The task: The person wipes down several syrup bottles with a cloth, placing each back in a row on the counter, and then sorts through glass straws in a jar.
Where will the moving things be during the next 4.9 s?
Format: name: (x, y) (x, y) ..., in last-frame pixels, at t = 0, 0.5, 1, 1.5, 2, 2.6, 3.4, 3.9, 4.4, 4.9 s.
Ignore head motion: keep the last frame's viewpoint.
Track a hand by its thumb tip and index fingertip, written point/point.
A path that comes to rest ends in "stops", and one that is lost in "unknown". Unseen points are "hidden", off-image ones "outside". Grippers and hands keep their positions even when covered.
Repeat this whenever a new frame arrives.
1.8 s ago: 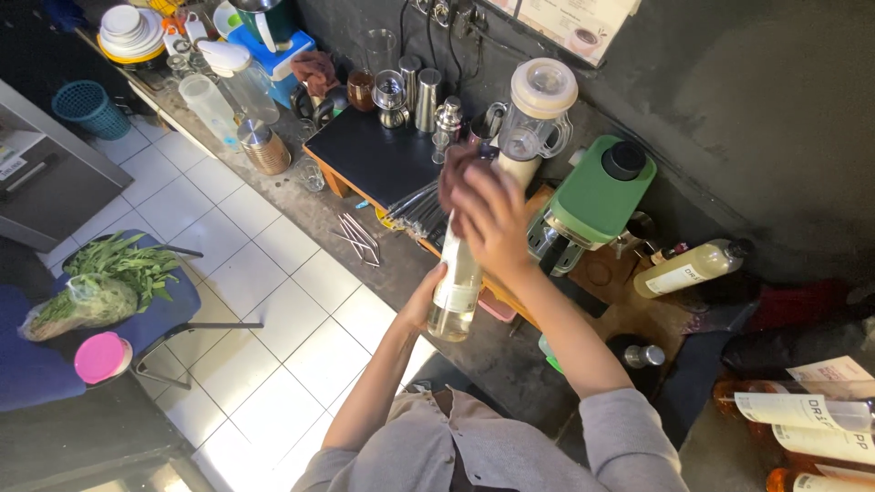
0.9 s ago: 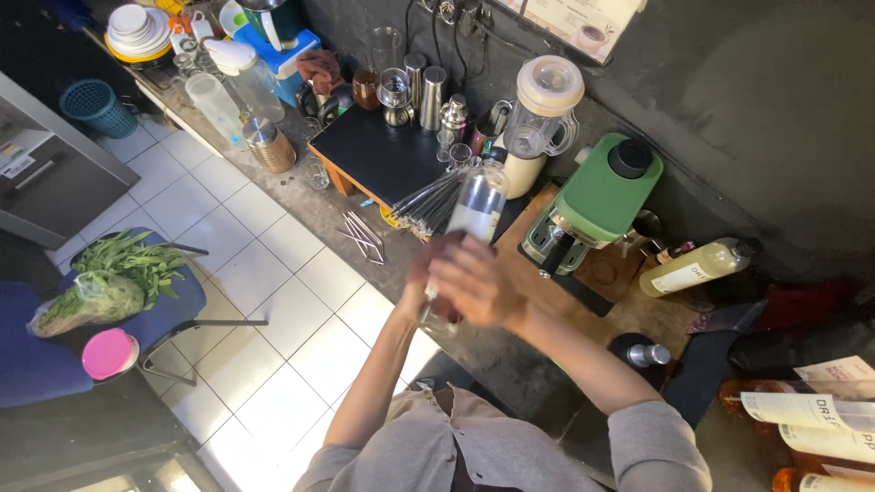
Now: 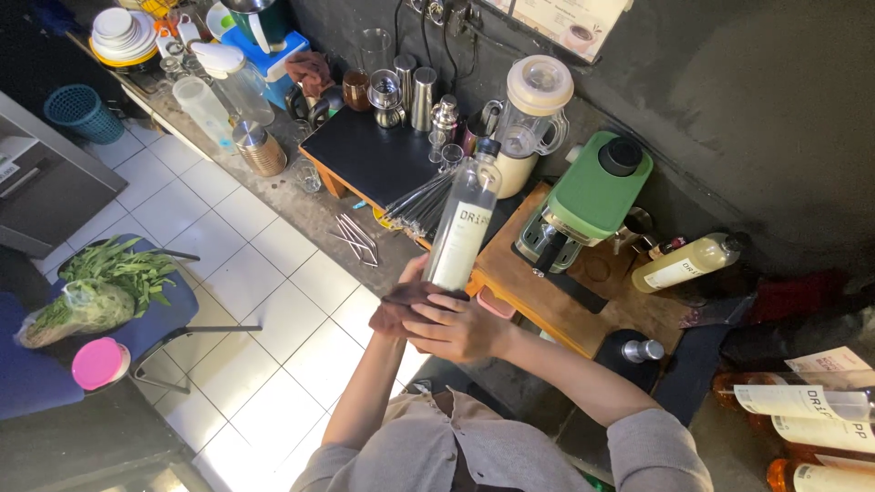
clear syrup bottle with white label: (461, 235) (460, 254) (465, 256) (452, 234) (459, 263) (464, 256) (462, 258) (452, 234) (461, 262) (439, 235)
brown cloth: (407, 309) (463, 206) (436, 263) (413, 274) (469, 193) (450, 238) (446, 247) (420, 283) (478, 184) (406, 291)
left hand: (425, 256)/(460, 273) (436, 267)/(463, 255) (438, 271)/(463, 269) (412, 255)/(440, 253) (439, 270)/(464, 272) (436, 272)/(460, 271) (425, 260)/(456, 268) (423, 259)/(442, 252) (431, 268)/(460, 260) (409, 265)/(428, 248)
right hand: (422, 347)/(412, 335) (474, 257)/(462, 241) (464, 281)/(454, 262) (430, 331)/(416, 313) (483, 232)/(478, 214) (488, 247)/(474, 237) (469, 255)/(459, 246) (428, 318)/(415, 302) (491, 230)/(489, 212) (420, 303)/(414, 292)

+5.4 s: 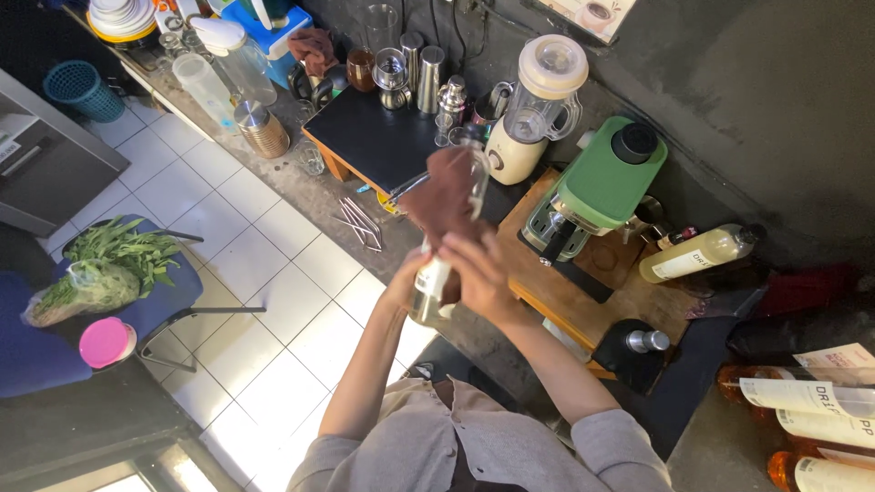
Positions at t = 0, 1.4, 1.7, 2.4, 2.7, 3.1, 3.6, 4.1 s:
clear syrup bottle with white label: (446, 232) (467, 230) (483, 248) (485, 248) (508, 251) (538, 251) (667, 345) (740, 466)
brown cloth: (446, 198) (425, 267) (493, 179) (452, 259) (599, 164) (610, 181) stops
left hand: (428, 256)/(445, 247) (434, 252)/(451, 245) (453, 254)/(479, 254) (444, 252)/(476, 255) (477, 265)/(508, 255) (519, 279)/(532, 251) (632, 384)/(652, 331) (692, 476)/(737, 445)
right hand: (457, 260)/(445, 248) (450, 271)/(439, 260) (515, 217)/(515, 192) (480, 272)/(474, 261) (605, 180)/(614, 164) (601, 215)/(600, 203) (693, 340)/(749, 331) (777, 455)/outside

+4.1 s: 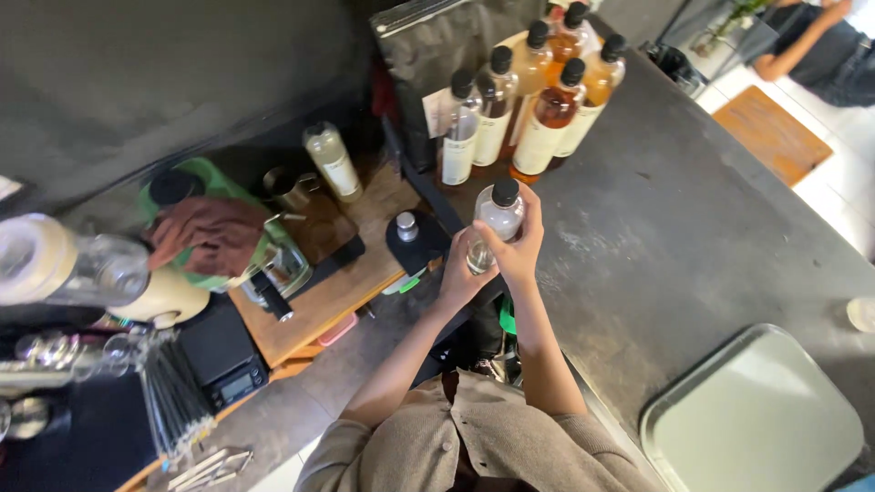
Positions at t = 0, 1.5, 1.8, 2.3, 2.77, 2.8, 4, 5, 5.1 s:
clear syrup bottle with white label: (494, 227) (528, 150) (495, 156) stops
pale yellow syrup bottle: (332, 161) (332, 161) (332, 161) (332, 161) (328, 170) (326, 169) (279, 271) (231, 380) (239, 375)
brown cloth: (208, 235) (208, 235) (208, 235) (208, 235) (208, 235) (208, 235) (158, 259) (220, 334) (207, 358)
left hand: (496, 266)/(477, 225) (511, 200)/(492, 164) (452, 195)/(446, 180) (351, 191)/(334, 179) (316, 192)/(292, 176) (315, 192)/(291, 176) (230, 299)/(276, 270) (187, 442)/(239, 385) (196, 438)/(249, 381)
right hand: (475, 222)/(512, 186) (512, 171)/(570, 140) (447, 190)/(465, 165) (341, 163)/(350, 130) (283, 163)/(295, 125) (283, 162)/(294, 127) (170, 190)/(152, 215) (186, 331)/(132, 336) (180, 353)/(116, 363)

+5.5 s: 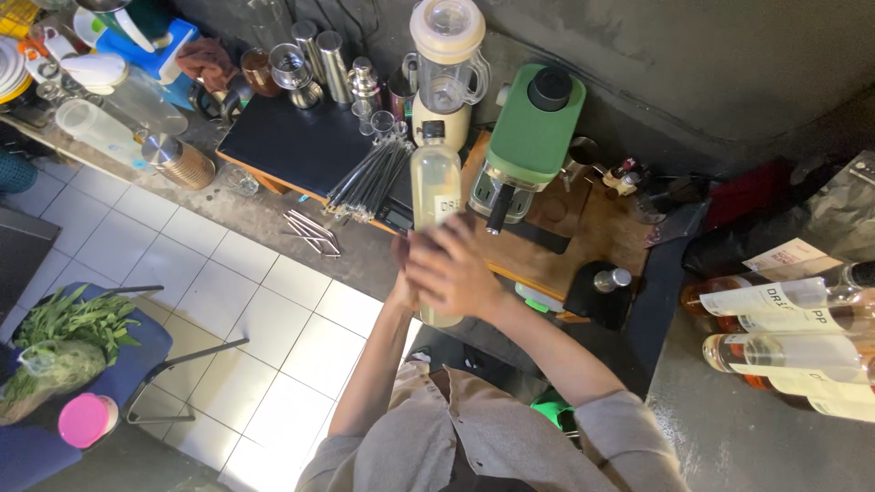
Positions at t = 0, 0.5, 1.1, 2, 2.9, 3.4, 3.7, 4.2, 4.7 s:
pale yellow syrup bottle: (436, 225) (432, 250) (426, 252) (435, 254) (435, 257) (430, 245) (426, 241) (430, 260) (428, 268)
brown cloth: (427, 249) (419, 185) (410, 254) (428, 209) (432, 249) (403, 319) (402, 312) (424, 254) (408, 283)
left hand: (412, 241)/(423, 225) (400, 246)/(450, 255) (397, 252)/(437, 249) (414, 263)/(441, 255) (409, 250)/(435, 244) (401, 248)/(434, 260) (399, 247)/(429, 243) (404, 255)/(427, 246) (404, 251)/(440, 247)
right hand: (417, 294)/(409, 272) (431, 213)/(423, 194) (424, 264)/(414, 248) (433, 251)/(434, 220) (435, 290)/(423, 262) (401, 364)/(393, 349) (401, 355)/(397, 335) (423, 302)/(418, 283) (413, 326)/(411, 304)

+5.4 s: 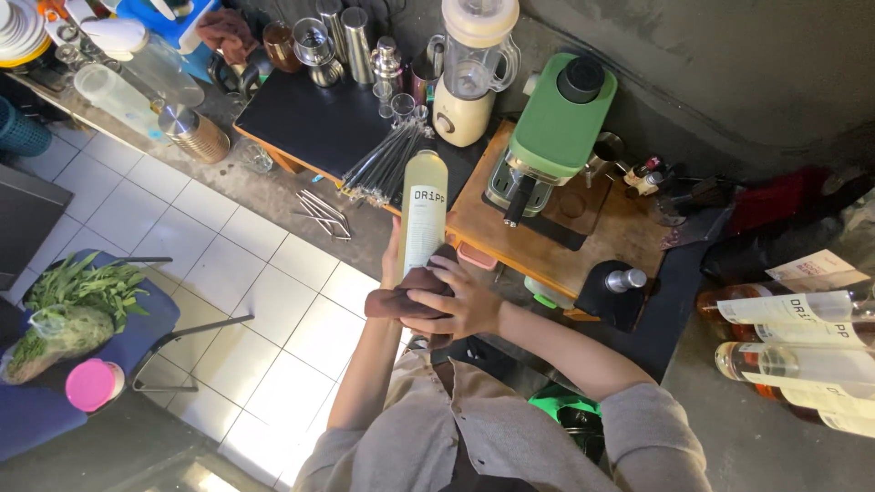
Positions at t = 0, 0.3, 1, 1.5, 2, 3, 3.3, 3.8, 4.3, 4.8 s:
pale yellow syrup bottle: (424, 232) (433, 236) (442, 242) (440, 220) (452, 233) (449, 244) (435, 225) (445, 252) (489, 240) (618, 317)
brown cloth: (410, 294) (418, 294) (452, 167) (419, 296) (439, 242) (488, 167) (429, 286) (508, 154) (555, 134) (555, 134)
left hand: (394, 215)/(437, 209) (403, 224)/(444, 228) (424, 241)/(444, 227) (408, 232)/(457, 232) (429, 242)/(458, 237) (426, 233)/(457, 231) (417, 224)/(446, 217) (419, 247)/(463, 246) (489, 256)/(489, 218) (625, 355)/(637, 294)
right hand: (416, 339)/(404, 321) (425, 334)/(410, 321) (454, 213)/(451, 186) (429, 325)/(410, 319) (451, 269)/(441, 243) (476, 210)/(495, 173) (430, 336)/(414, 306) (515, 165)/(532, 148) (546, 195)/(548, 160) (673, 304)/(715, 286)

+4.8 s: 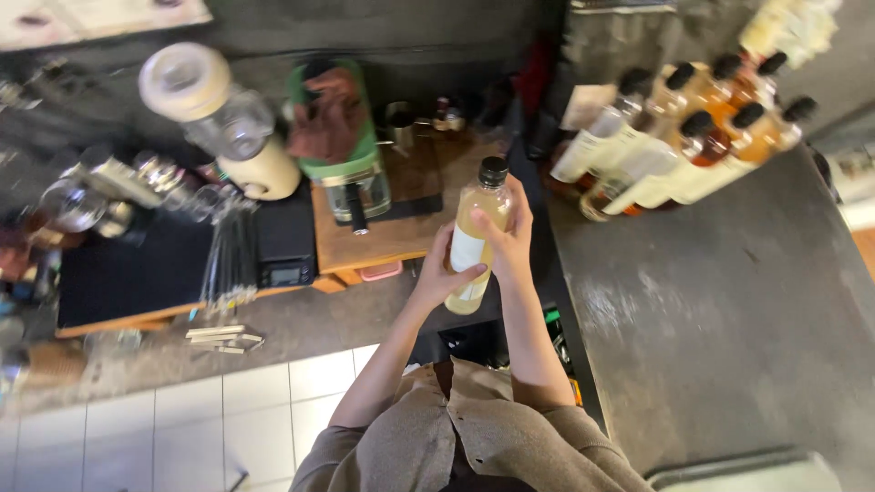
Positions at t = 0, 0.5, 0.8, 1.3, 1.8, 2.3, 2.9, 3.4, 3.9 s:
pale yellow syrup bottle: (477, 238) (587, 261) (604, 263) (607, 207) (611, 187) (616, 194) stops
brown cloth: (325, 116) (325, 116) (325, 116) (325, 116) (325, 116) (325, 116) (325, 116) (309, 154) (375, 210)
left hand: (485, 270)/(462, 216) (604, 307)/(600, 239) (606, 291)/(611, 247) (605, 241)/(608, 198) (608, 222)/(605, 187) (579, 212)/(572, 186) (395, 205)/(377, 182) (327, 236)/(309, 225) (350, 239)/(366, 212)
right hand: (473, 212)/(492, 175) (600, 253)/(650, 230) (626, 251)/(680, 237) (638, 187)/(702, 173) (639, 169)/(708, 154) (586, 190)/(626, 177) (391, 181)/(391, 161) (299, 205)/(293, 180) (393, 178)/(376, 172)

